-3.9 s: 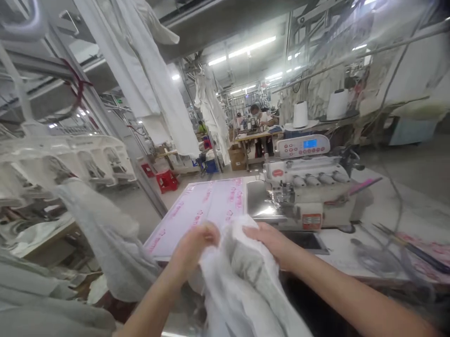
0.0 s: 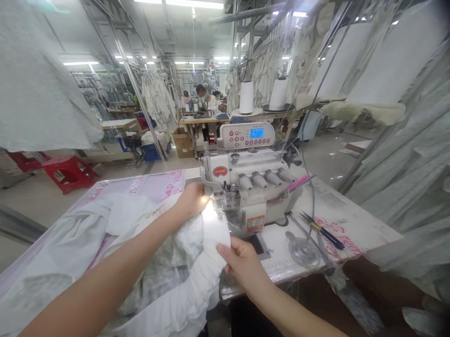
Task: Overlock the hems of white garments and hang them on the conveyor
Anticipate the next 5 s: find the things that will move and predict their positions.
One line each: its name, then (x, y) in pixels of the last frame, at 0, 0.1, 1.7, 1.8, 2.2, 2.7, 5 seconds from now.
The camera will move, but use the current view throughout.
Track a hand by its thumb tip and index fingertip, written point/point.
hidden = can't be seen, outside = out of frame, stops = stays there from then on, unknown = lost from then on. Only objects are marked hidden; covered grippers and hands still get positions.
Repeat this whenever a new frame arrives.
white trousers with elastic waistband: (165, 267) (165, 267) (139, 328) (138, 333) (127, 305) (113, 288) (106, 287)
right hand: (218, 243)/(217, 252) (218, 244)/(217, 252) outside outside outside outside outside

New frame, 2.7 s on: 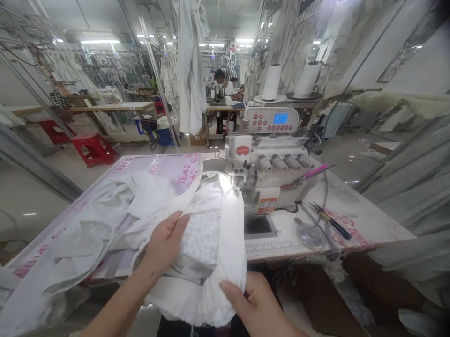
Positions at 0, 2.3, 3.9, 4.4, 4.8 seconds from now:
white trousers with elastic waistband: (151, 229) (146, 227) (155, 247) (155, 242) (158, 242)
left hand: (189, 219)/(187, 230) (188, 214)/(193, 212) (214, 300)/(212, 296) (189, 217)/(187, 228) (192, 196)/(185, 210)
right hand: (223, 286)/(224, 309) (228, 292)/(223, 313) outside unknown

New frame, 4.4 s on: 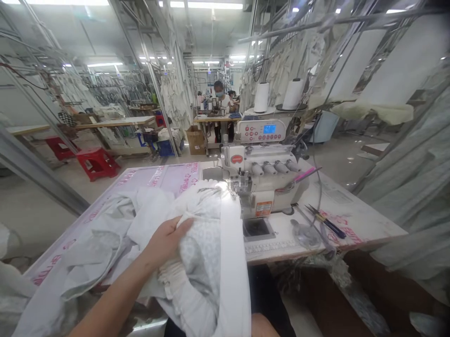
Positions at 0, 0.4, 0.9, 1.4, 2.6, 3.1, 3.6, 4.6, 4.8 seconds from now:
white trousers with elastic waistband: (162, 243) (165, 244) (168, 223) (161, 226) (166, 281) (164, 264) (177, 239) (163, 227) (169, 249)
left hand: (192, 220)/(190, 231) (194, 201)/(187, 215) (195, 168)/(192, 175) (224, 235)/(225, 239) outside (194, 236)/(191, 243) (187, 193)/(184, 207) (222, 256)/(216, 268) unknown

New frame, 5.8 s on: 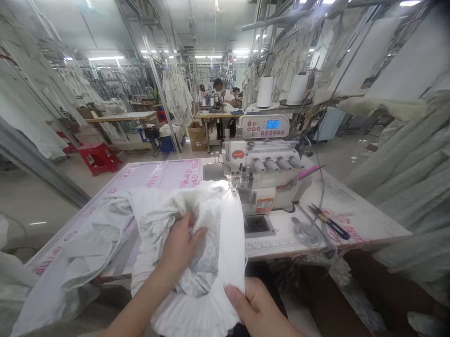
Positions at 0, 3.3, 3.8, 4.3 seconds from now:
white trousers with elastic waistband: (155, 239) hidden (151, 236) (168, 241)

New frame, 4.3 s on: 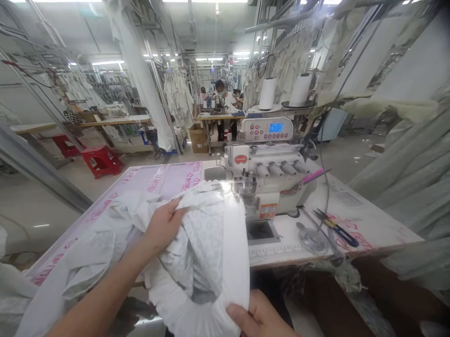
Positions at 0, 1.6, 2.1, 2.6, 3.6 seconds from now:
white trousers with elastic waistband: (169, 251) (199, 252) (165, 254) (173, 262) (177, 209)
right hand: (228, 314)/(233, 329) outside outside (240, 330)/outside (233, 220)/(240, 235)

